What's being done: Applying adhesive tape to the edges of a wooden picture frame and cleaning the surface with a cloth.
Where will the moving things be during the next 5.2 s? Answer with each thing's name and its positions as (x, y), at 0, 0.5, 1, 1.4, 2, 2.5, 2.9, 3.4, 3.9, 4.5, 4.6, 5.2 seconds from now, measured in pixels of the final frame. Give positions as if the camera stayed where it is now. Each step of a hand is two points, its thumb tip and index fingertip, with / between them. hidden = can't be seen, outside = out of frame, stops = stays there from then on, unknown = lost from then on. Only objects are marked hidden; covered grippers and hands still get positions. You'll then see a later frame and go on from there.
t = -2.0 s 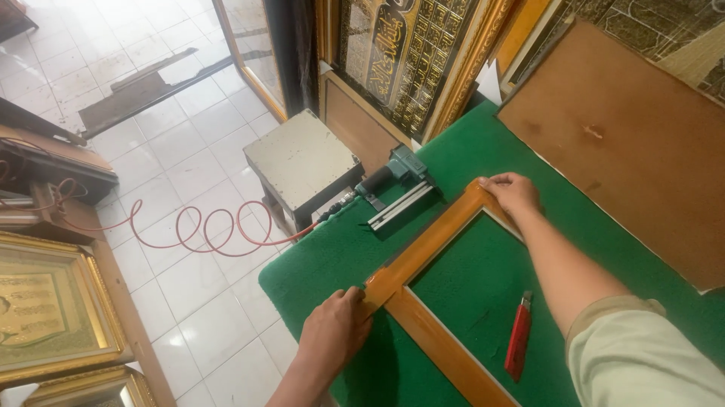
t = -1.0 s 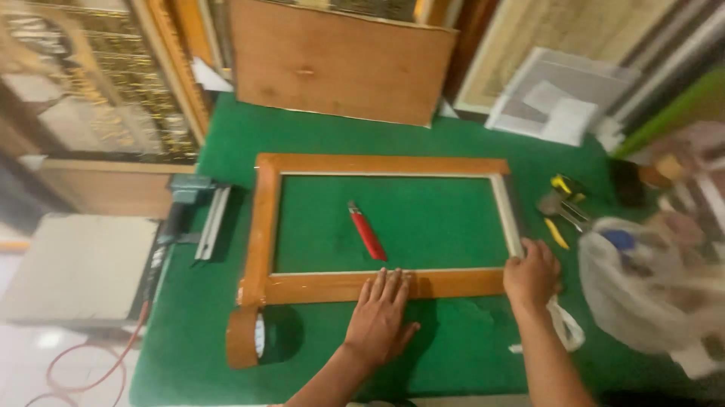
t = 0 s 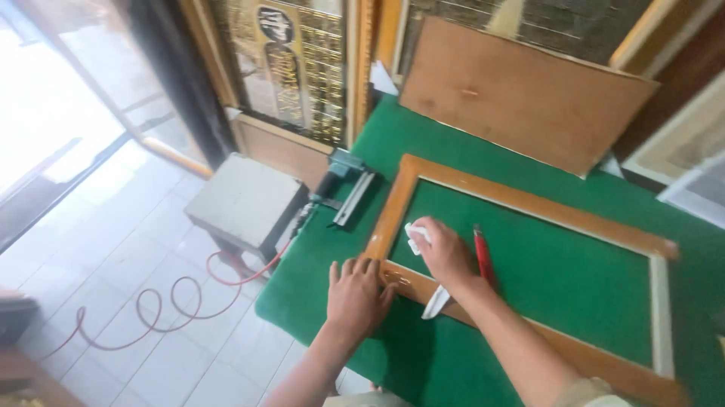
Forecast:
brown tape roll: (351, 299) (351, 299) (351, 299) (351, 299) (351, 299) (351, 299) (350, 301) (346, 315) (345, 318) (343, 316) (343, 314) (349, 303)
white cloth: (419, 237) (410, 181) (408, 170) (400, 179) (411, 164) (382, 222) (381, 230) (379, 260) (369, 271) (369, 281) (389, 287) (484, 272)
red utility knife: (484, 256) (484, 256) (484, 256) (484, 256) (484, 256) (484, 256) (484, 256) (484, 256) (484, 256) (484, 256) (484, 256) (491, 236)
left hand: (396, 286)/(378, 264) (383, 303)/(375, 271) (405, 276)/(389, 243) (400, 270)/(385, 243) (410, 273)/(385, 241) (406, 271)/(385, 241) (355, 316)/(348, 291) (355, 322)/(344, 311) (351, 317)/(343, 311) (349, 332)/(342, 311) (351, 329)/(342, 313) (364, 312)/(338, 304)
right hand: (414, 234)/(417, 229) (433, 186)/(404, 173) (429, 178)/(402, 167) (427, 193)/(393, 172) (429, 169)/(410, 156) (397, 235)/(372, 223) (404, 243)/(370, 229) (401, 268)/(364, 260) (391, 279)/(355, 273) (390, 284)/(361, 282) (406, 290)/(382, 290) (470, 261)/(496, 251)

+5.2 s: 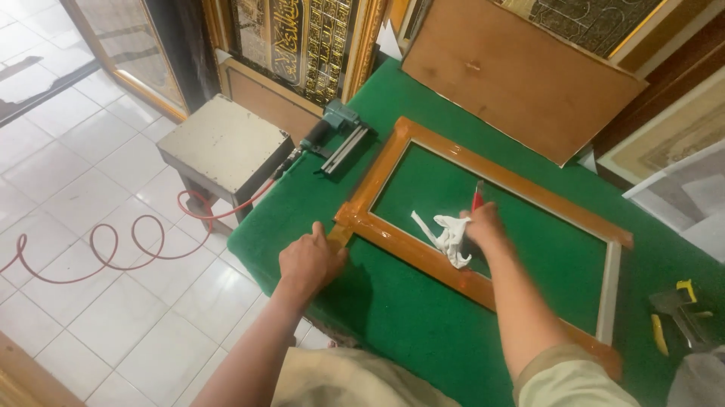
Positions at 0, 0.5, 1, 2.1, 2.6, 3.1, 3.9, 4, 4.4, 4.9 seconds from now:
brown tape roll: (331, 246) (332, 248) (332, 247) (308, 248) (295, 244) (331, 228) (334, 237) stops
red utility knife: (477, 201) (367, 227) (353, 228) (446, 216) stops
left hand: (347, 253)/(321, 243) (343, 256)/(328, 246) (341, 257)/(327, 244) (318, 219)/(295, 210) (311, 226)/(290, 202) (339, 240)/(328, 198) (347, 240)/(333, 221) (346, 236)/(335, 222) (347, 233)/(334, 225) (344, 230)/(334, 224)
right hand: (454, 222)/(479, 216) (367, 235)/(372, 234) (355, 239)/(365, 242) (363, 247)/(371, 247) (312, 210)/(312, 215) (374, 130)/(373, 122) (392, 114)/(399, 121) (392, 114)/(398, 120) stops

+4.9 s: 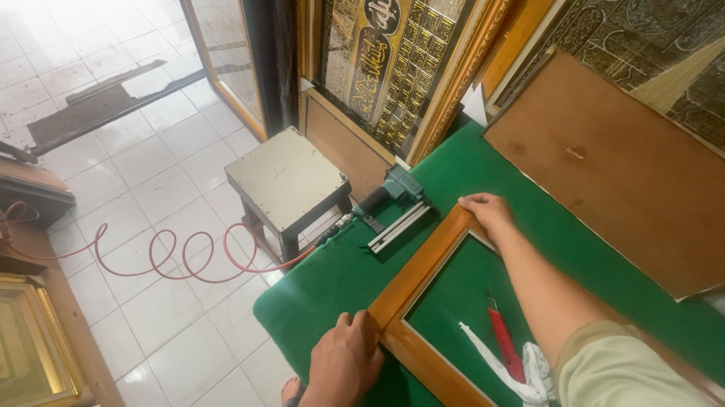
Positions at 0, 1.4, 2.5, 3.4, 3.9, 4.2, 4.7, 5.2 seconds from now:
brown tape roll: (367, 333) (352, 349) (354, 329) (357, 335) (358, 337) (358, 335) (364, 333) (366, 329)
left hand: (375, 344)/(366, 330) (362, 347)/(348, 350) (369, 353)/(355, 329) (363, 355)/(349, 344) (363, 357)/(348, 346) (363, 355)/(347, 342) (365, 346)/(352, 336) (369, 343)/(355, 335)
right hand: (458, 202)/(462, 203) (456, 201)/(463, 203) (419, 330)/(411, 304) (415, 333)/(407, 302) (416, 332)/(411, 302) (416, 333)/(411, 303) (417, 331)/(411, 302) (421, 268)/(428, 248)

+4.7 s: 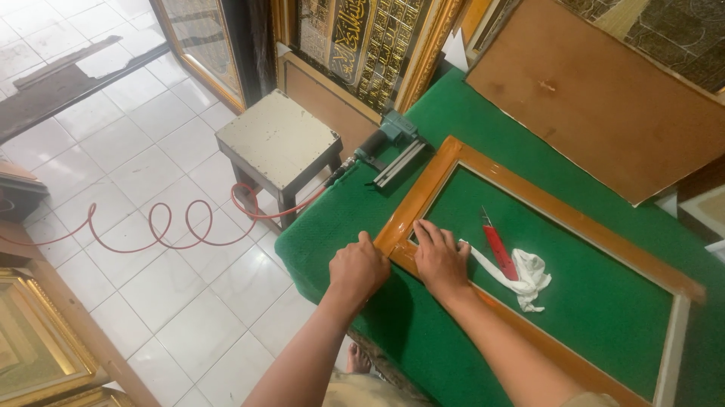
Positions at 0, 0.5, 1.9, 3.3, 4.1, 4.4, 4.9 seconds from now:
brown tape roll: (374, 262) (374, 259) (359, 285) stops
white cloth: (528, 278) (528, 278) (430, 166) (458, 151) (426, 183) (404, 226) (395, 233)
left hand: (381, 261)/(368, 255) (384, 259)/(370, 255) (422, 245)/(407, 218) (431, 246)/(421, 203) (422, 283)/(401, 234) (414, 282)/(401, 239) (412, 282)/(397, 242)
right hand: (423, 249)/(415, 225) (423, 192)/(425, 178) (428, 170)/(425, 170) (459, 136)/(457, 136) (426, 181)/(427, 182) (405, 227)/(401, 223) (397, 229)/(397, 229)

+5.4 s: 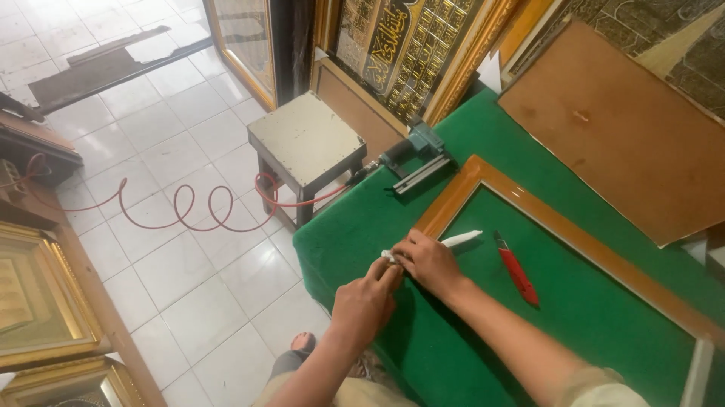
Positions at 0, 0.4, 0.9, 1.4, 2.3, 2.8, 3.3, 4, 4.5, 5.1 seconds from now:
wooden picture frame: (562, 294) (562, 294) (562, 294) (562, 294) (562, 294) (562, 294) (562, 294) (542, 304) (576, 312) (705, 213)
brown tape roll: (372, 289) (378, 285) (386, 279) (383, 292) (382, 290) (368, 271) (504, 373) outside stops
white cloth: (392, 257) (391, 255) (532, 314) (532, 314) (532, 314) (532, 314) (582, 347) outside stops
red utility knife: (517, 272) (517, 272) (511, 257) (435, 268) (442, 294) (484, 301) (648, 372) outside stops
left hand: (380, 289)/(396, 271) (383, 296)/(394, 274) (389, 301)/(400, 274) (388, 304)/(400, 276) (387, 306)/(398, 279) (356, 274)/(362, 242) (513, 359)/(508, 338) (529, 329)/(516, 341) (520, 288)/(515, 295) outside/(708, 244)
right hand: (396, 255)/(396, 252) (388, 256)/(394, 252) (501, 268)/(527, 264) (427, 273)/(432, 276) (434, 297)/(455, 320) (451, 300)/(464, 307) (597, 355)/(585, 370) (571, 384)/(609, 368) (502, 328)/(505, 284) outside

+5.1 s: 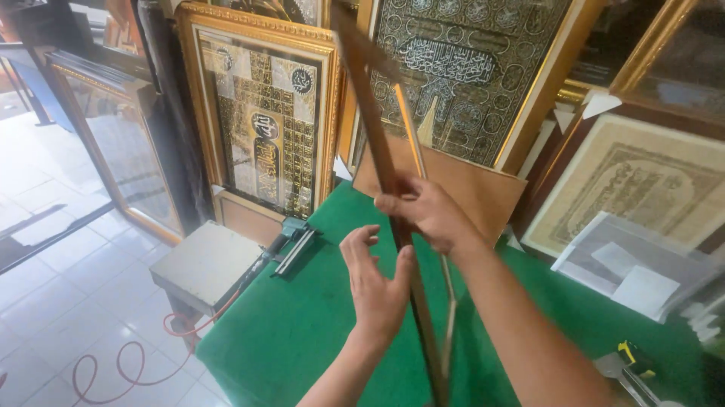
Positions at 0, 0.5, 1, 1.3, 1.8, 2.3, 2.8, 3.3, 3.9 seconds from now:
wooden picture frame: (408, 215) (447, 197) (459, 278) (458, 300) (452, 323) stops
brown tape roll: outside outside outside outside outside outside (355, 366) (260, 349) (286, 318)
left hand: (411, 249)/(378, 228) (379, 240)/(375, 205) (401, 305)/(403, 273) (393, 286)/(393, 257) (446, 342)/(443, 329) outside (338, 365)/(355, 364) (226, 340)/(258, 340) (291, 334)/(282, 295)
right hand: (371, 204)/(375, 178) (487, 125)/(488, 139) (514, 205)/(504, 219) (509, 246)/(495, 255) (488, 296)/(484, 302) (476, 355)/(460, 351) (390, 325)/(367, 311) (263, 330)/(260, 328) (308, 271)/(318, 264)

